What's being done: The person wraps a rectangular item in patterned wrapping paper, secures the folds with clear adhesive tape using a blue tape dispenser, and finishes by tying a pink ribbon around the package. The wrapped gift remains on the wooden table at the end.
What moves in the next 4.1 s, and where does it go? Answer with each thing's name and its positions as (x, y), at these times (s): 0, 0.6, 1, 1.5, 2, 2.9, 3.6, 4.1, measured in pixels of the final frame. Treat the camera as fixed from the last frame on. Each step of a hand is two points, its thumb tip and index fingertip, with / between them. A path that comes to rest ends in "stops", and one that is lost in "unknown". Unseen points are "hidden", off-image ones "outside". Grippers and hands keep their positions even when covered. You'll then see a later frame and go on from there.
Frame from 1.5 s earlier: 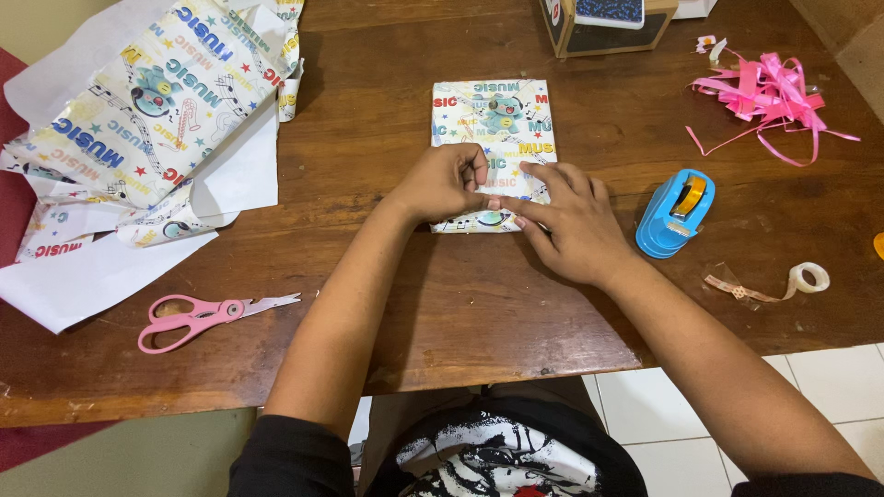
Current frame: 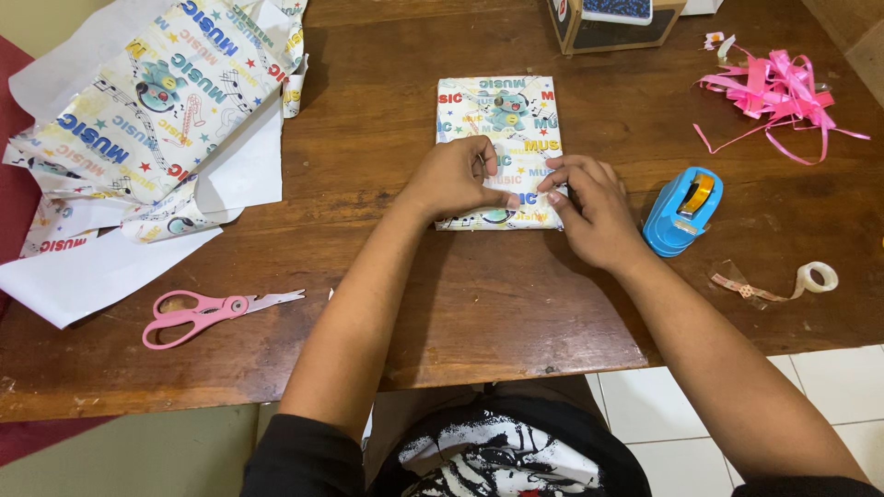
blue tape dispenser: (684, 211) (684, 211) (684, 211) (684, 211) (699, 204) stops
left hand: (512, 206)/(486, 177) (506, 183)/(483, 176) (489, 156)/(490, 165) (534, 172)/(521, 168) (672, 234)/(679, 225) (677, 234)/(694, 197) (669, 246)/(677, 232) (667, 253)/(677, 229)
right hand: (548, 197)/(544, 187) (551, 199)/(544, 190) (568, 196)/(553, 186) (666, 241)/(721, 187) (683, 250)/(718, 211) (682, 247)/(705, 210) (679, 245)/(687, 206) (683, 248)/(689, 207)

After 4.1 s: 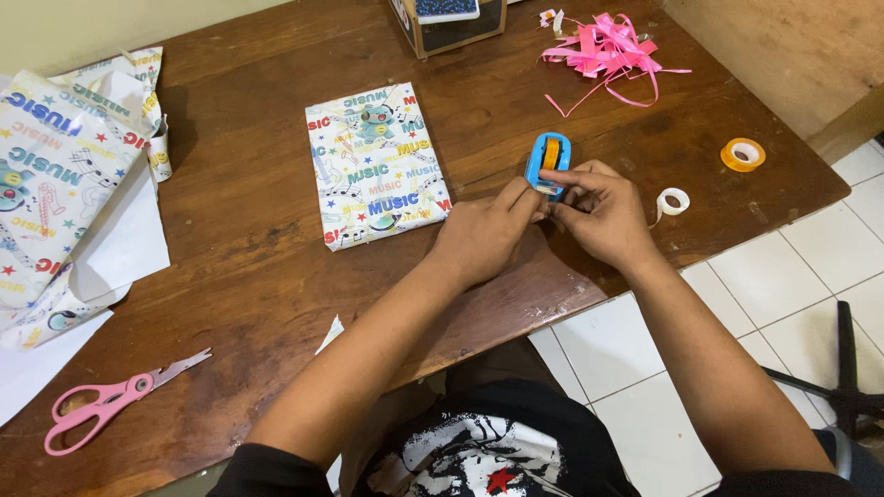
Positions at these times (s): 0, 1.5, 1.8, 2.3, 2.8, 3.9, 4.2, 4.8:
piece of clear tape: hidden hidden hidden hidden hidden (432, 203) (422, 207) (408, 198)
left hand: (532, 220)/(533, 197) (525, 220)/(526, 207) (522, 222)/(526, 208) (521, 223)/(524, 206) (520, 224)/(525, 211) (429, 203)/(432, 197) (409, 212)/(412, 206) (393, 198)/(397, 191)
right hand: (550, 212)/(540, 175) (539, 198)/(537, 176) (540, 197)/(536, 174) (539, 199)/(533, 176) (544, 203)/(536, 174) (512, 199)/(507, 205) (441, 198)/(415, 214) (424, 190)/(407, 216)

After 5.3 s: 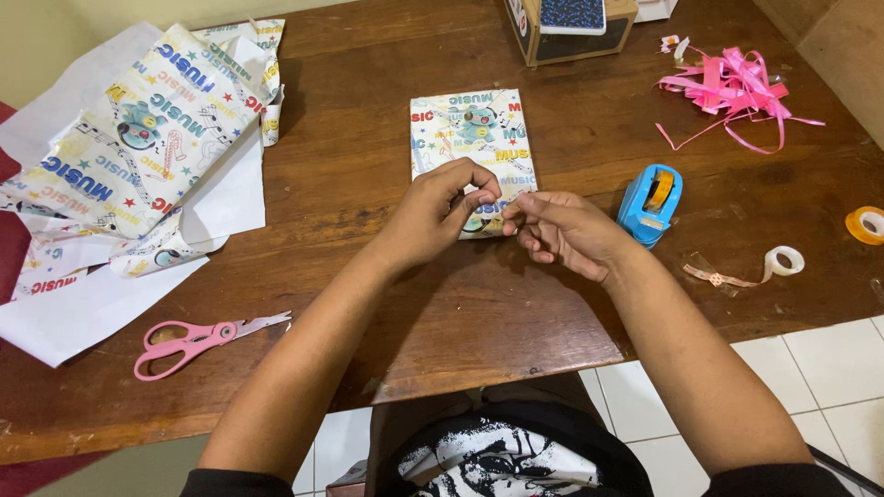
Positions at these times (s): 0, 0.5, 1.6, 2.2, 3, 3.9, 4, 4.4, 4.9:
piece of clear tape: (501, 202) (510, 190) (513, 207) stops
left hand: (490, 196)/(490, 190) (471, 168)/(482, 171) (504, 202)/(498, 201) (506, 213)/(499, 218) (512, 199)/(506, 198) (507, 202)/(508, 197) (509, 202)/(508, 198) (510, 201)/(507, 196) (507, 201)/(493, 189)
right hand: (528, 195)/(511, 215) (536, 188)/(527, 196) (521, 212)/(539, 199) (521, 212)/(523, 206) (526, 209)/(522, 207) (513, 219)/(533, 206) (513, 218)/(538, 210) (513, 219)/(538, 217) (512, 219)/(521, 210)

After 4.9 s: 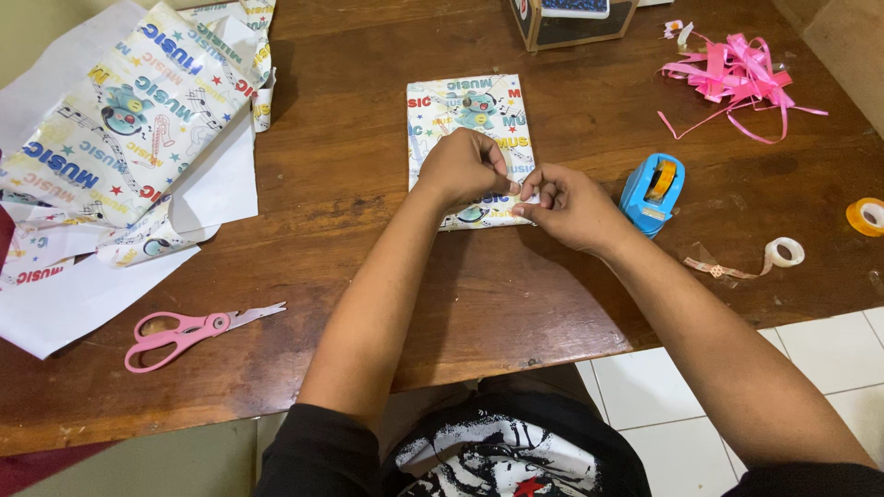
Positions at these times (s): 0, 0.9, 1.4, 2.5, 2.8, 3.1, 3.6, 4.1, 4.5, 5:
left hand: (510, 192)/(495, 180) (466, 223)/(472, 174) (458, 233)/(458, 182) (478, 131)/(456, 94) (475, 131)/(454, 99) (469, 145)/(452, 103) (471, 144)/(438, 97) (468, 145)/(469, 105) (475, 149)/(469, 102) (466, 144)/(455, 125)
right hand: (514, 211)/(523, 201) (515, 235)/(503, 195) (476, 253)/(494, 183) (479, 143)/(474, 98) (478, 141)/(470, 97) (477, 130)/(468, 99) (477, 126)/(477, 95) (482, 129)/(478, 94) (480, 129)/(477, 95) (482, 122)/(502, 86)

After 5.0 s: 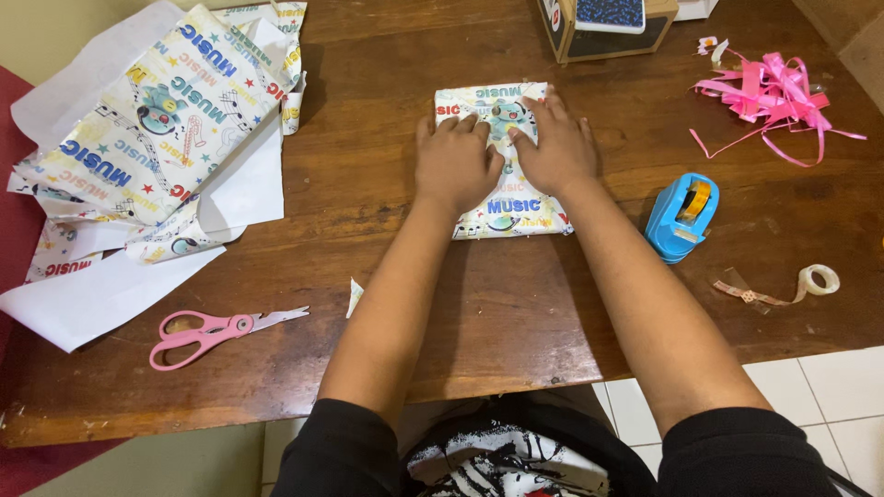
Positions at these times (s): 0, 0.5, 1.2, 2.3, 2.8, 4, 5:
gift wrapped in music-print paper: (501, 159) (499, 158) (500, 156) (464, 151) (485, 163) stops
left hand: (493, 153)/(482, 133) (491, 155)/(489, 152) (500, 198)/(456, 149) (417, 153)/(430, 138) (446, 178)/(441, 166) (502, 209)/(499, 158) (488, 198)/(481, 155)
right hand: (510, 131)/(531, 96) (512, 135)/(563, 128) (513, 141)/(556, 127) (459, 132)/(480, 105) (526, 172)/(545, 152) (502, 191)/(500, 143) (507, 205)/(503, 156)

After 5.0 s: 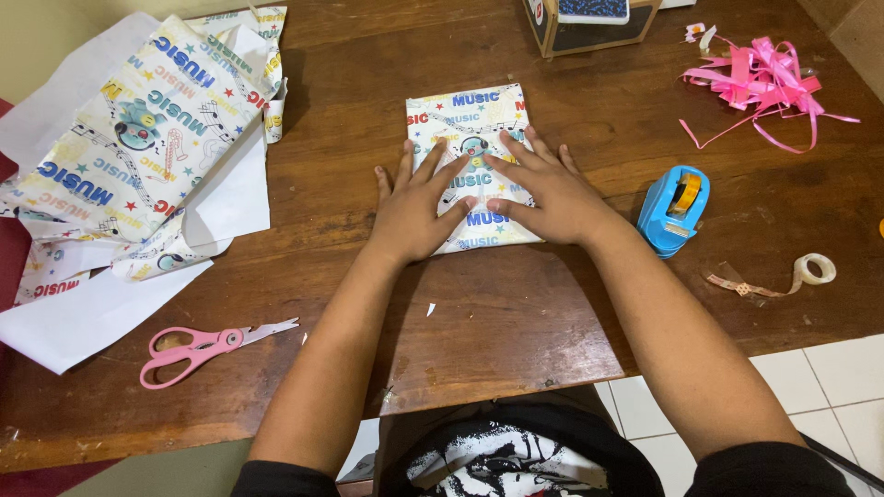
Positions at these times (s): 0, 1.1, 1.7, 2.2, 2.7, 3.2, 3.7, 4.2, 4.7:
pink ribbon bow with long tails: (765, 80) (765, 80) (788, 84) (802, 49) (684, 106) (580, 114) (552, 120) (476, 126) (466, 149)
left hand: (472, 202)/(465, 158) (653, 142)/(661, 126) (693, 123)/(706, 120) (697, 64)/(700, 27) (623, 95)/(626, 63) (567, 117)/(572, 112) (400, 97)/(403, 101) (267, 130)/(278, 133) (282, 164)/(291, 173)
right hand: (491, 208)/(486, 158) (797, 143)/(822, 125) (860, 88)/(857, 85) outside/(869, 66) (751, 58)/(741, 66) (627, 61)/(622, 71) (591, 76)/(582, 95) (570, 118)/(565, 122) (611, 130)/(616, 138)

